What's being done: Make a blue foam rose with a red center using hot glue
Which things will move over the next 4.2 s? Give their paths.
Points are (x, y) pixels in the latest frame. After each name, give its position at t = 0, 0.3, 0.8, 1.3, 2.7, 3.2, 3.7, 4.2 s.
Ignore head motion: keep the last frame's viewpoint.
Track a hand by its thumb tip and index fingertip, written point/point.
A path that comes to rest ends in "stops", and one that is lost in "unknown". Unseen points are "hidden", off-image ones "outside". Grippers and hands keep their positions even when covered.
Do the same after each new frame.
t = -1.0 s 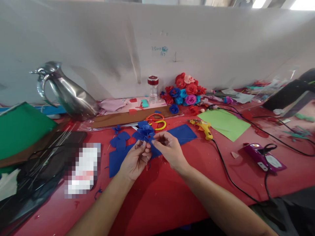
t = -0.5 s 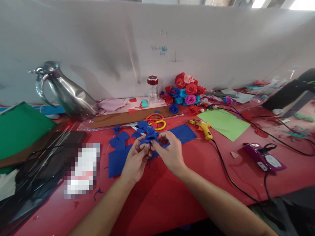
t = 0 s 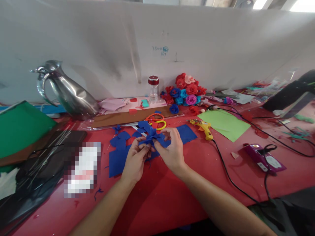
left hand: (152, 145)/(146, 140) (149, 144)/(143, 139) (148, 146)/(144, 150) (150, 147)/(146, 149) (150, 143)/(151, 143) (149, 144)/(148, 141) (151, 145)/(148, 142) (149, 142)/(149, 138)
right hand: (158, 140)/(161, 134) (155, 142)/(160, 135) (149, 143)/(153, 143) (151, 143)/(153, 142) (150, 144)/(151, 142) (149, 144)/(151, 146) (150, 145)/(153, 142) (158, 136)/(158, 141)

